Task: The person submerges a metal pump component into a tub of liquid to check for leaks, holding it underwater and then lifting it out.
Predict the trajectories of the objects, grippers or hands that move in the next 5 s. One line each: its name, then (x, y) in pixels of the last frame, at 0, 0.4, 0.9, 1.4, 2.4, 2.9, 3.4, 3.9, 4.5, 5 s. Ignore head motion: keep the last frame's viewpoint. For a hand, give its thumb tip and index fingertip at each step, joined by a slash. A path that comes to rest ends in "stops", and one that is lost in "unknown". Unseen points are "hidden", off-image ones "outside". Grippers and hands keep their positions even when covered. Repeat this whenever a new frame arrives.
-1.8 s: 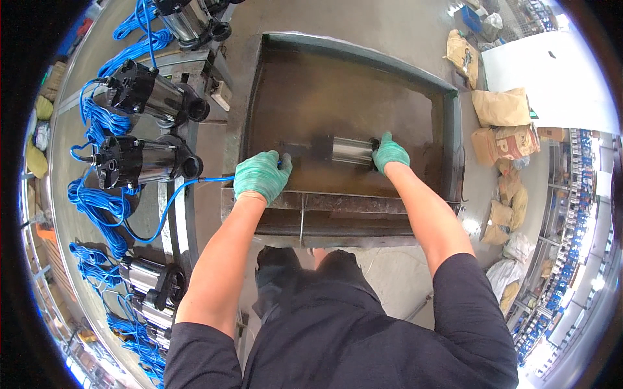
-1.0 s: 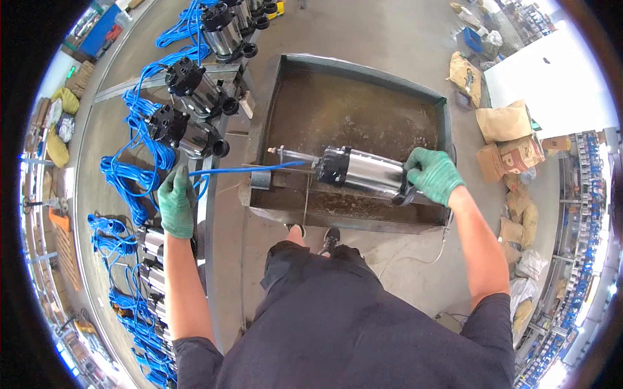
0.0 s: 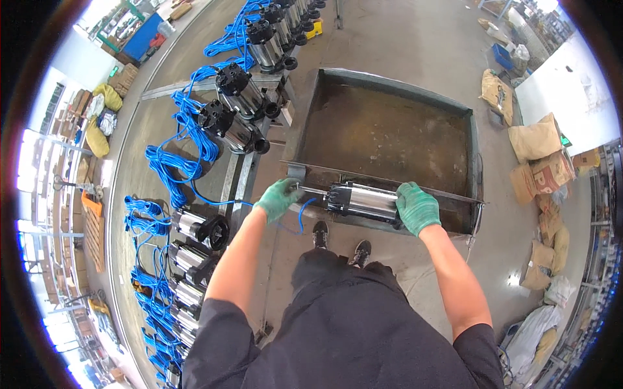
metal T-handle test fitting: (308, 190) (310, 191) (313, 191) (313, 192) (313, 191) (297, 183) (294, 175) stops
left hand: (300, 193)/(295, 181) (304, 180)/(305, 184) (311, 183)/(309, 189) (309, 181)/(311, 189) (306, 189)/(308, 185) (290, 177)/(291, 179) (334, 212)/(332, 189) (343, 215)/(336, 193) (344, 214)/(335, 190) (346, 219)/(334, 190)
right hand: (400, 200)/(402, 193) (403, 199)/(404, 195) (406, 199)/(406, 196) (407, 200)/(407, 197) (406, 200)/(406, 196) (404, 199)/(404, 196) (429, 206)/(434, 206) (415, 221)/(417, 227) (420, 211)/(412, 205) (417, 222)/(421, 219)

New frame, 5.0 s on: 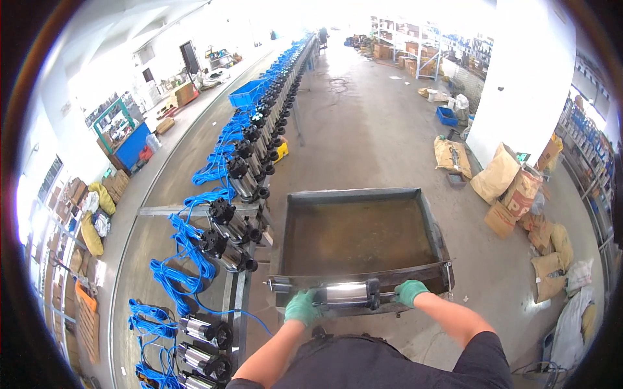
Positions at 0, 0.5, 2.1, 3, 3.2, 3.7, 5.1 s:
steel pump with blue cable: (347, 294) (349, 296) (395, 287) (400, 287) (365, 287) (369, 289) (209, 298)
left hand: (329, 312)/(315, 292) (324, 308)/(315, 290) (352, 291)/(347, 296) (329, 309)/(329, 299) (251, 292)/(250, 285) (252, 284)/(250, 276) (141, 261)/(135, 265)
right hand: (394, 299)/(398, 296) (396, 287)/(389, 289) (447, 291)/(451, 284) (411, 285)/(411, 281) (405, 282)/(408, 277) (407, 280)/(408, 273) (213, 295)/(221, 293)

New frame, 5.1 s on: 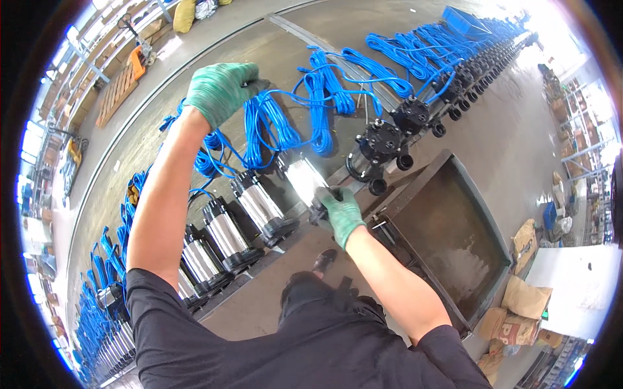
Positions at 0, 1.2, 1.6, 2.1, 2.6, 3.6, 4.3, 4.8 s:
steel pump with blue cable: (306, 185) (295, 177) stops
steel pump with blue cable: (375, 151) (384, 172) (436, 298) (408, 285) (405, 281) (400, 275) (397, 273) (407, 282)
left hand: (265, 83)/(247, 81) (430, 185)/(426, 187) (480, 282)/(467, 286) (392, 251)/(382, 249) (390, 271)/(387, 255) (391, 276)/(388, 255) (387, 275)/(384, 253) (397, 283)/(395, 266)
right hand: (320, 191)/(326, 191) (406, 296)/(401, 290) (427, 320)/(435, 304) (437, 313)/(442, 305) (437, 323)/(441, 320) (434, 324)/(433, 320) (433, 310)/(429, 307) (438, 310)/(426, 311)

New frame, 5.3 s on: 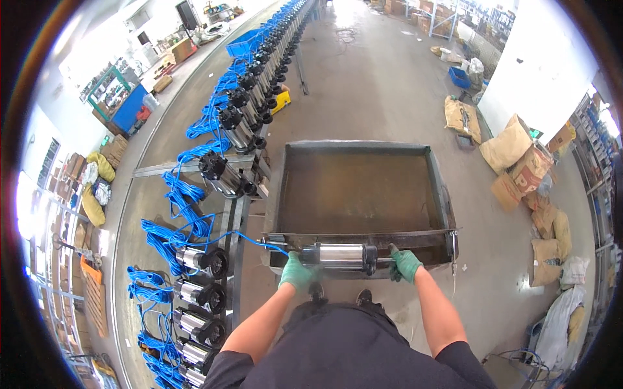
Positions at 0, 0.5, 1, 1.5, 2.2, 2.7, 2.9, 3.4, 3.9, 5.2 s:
air chuck with hose: (455, 248) (455, 248) (455, 248) (455, 248) (455, 248) (455, 248) (454, 249) (440, 274) (408, 276) (455, 244)
left hand: (324, 261)/(313, 259) (325, 268)/(309, 254) (311, 267)/(300, 256) (303, 262)/(298, 257) (326, 267)/(312, 255) (314, 267)/(300, 252) (315, 266)/(301, 253) (313, 267)/(300, 254) (311, 266)/(300, 254) (318, 267)/(301, 254)
right hand: (392, 246)/(388, 264) (398, 256)/(394, 260) (391, 262)/(389, 255) (383, 266)/(384, 251) (393, 269)/(394, 252) (433, 260)/(444, 250) (448, 264)/(460, 261) (425, 247)/(424, 249) (403, 254)/(399, 256) (456, 247)/(457, 245)

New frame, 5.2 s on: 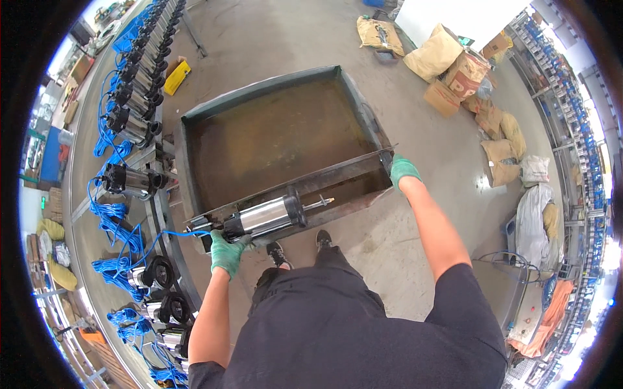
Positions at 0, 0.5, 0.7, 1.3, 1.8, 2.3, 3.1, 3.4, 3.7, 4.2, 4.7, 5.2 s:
metal T-handle test fitting: (199, 226) (199, 226) (199, 226) (206, 227) (206, 231) (216, 238) (213, 237) (215, 237) (215, 237) (215, 237) (210, 238) (214, 236)
left hand: (247, 238)/(227, 231) (246, 240)/(228, 233) (205, 231)/(195, 225) (197, 224)/(197, 225) (197, 236)/(201, 235) (207, 232)/(213, 238) (208, 236)/(213, 228) (219, 242)/(217, 230) (219, 240)/(215, 227) (219, 247)/(216, 231) (211, 243)/(209, 228) (209, 223)/(217, 243)
right hand: (391, 165)/(392, 162) (374, 151)/(382, 143) (309, 176)/(313, 167) (285, 185)/(286, 181) (286, 186)/(289, 184) (286, 186)/(290, 185) (286, 186)/(290, 185) (286, 186)/(290, 185) (285, 186)/(289, 186) (283, 188)/(287, 188) (276, 189)/(280, 189) (282, 190)/(285, 190)

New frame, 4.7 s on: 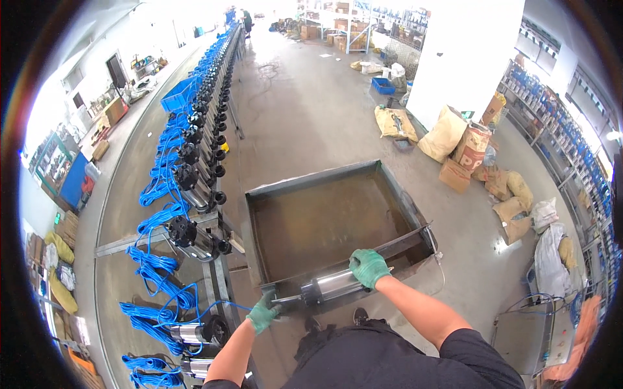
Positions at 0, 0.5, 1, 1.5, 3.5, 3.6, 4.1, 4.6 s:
air chuck with hose: (432, 242) (432, 242) (432, 242) (432, 242) (432, 242) (441, 245) (377, 254) (274, 324)
left hand: (282, 305)/(278, 292) (283, 287)/(285, 307) (276, 292)/(289, 301) (284, 307)/(280, 297) (256, 304)/(256, 300) (256, 314)/(254, 310) (342, 291)/(326, 272) (252, 300)/(263, 308)
right hand: (355, 260)/(357, 260) (359, 261)/(360, 261) (357, 260)/(358, 261) (356, 261)/(357, 261) (400, 249)/(402, 247) (441, 255)/(446, 255) (372, 287)/(371, 280) (350, 278)/(351, 272)

